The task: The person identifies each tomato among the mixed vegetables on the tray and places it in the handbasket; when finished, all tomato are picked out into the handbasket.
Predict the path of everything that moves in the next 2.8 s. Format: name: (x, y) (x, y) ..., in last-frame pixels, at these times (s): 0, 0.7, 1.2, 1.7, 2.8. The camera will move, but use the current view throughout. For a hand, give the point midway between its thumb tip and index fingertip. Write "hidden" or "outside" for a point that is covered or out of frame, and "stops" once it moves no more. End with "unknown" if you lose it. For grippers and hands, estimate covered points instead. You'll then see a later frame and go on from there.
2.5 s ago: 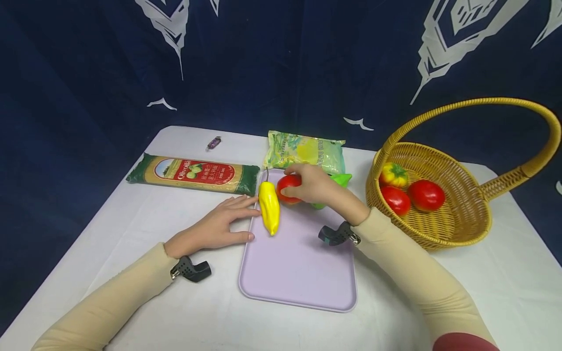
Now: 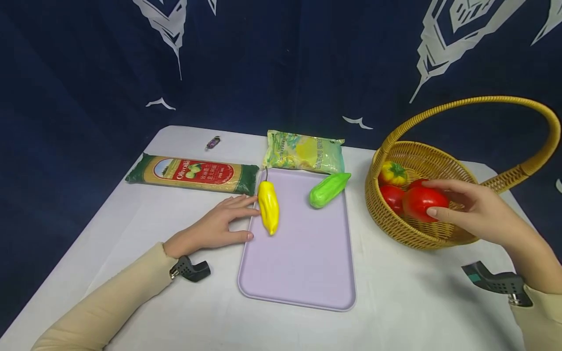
red tomato: (425, 203) (432, 210) (431, 212) (430, 213) (427, 214)

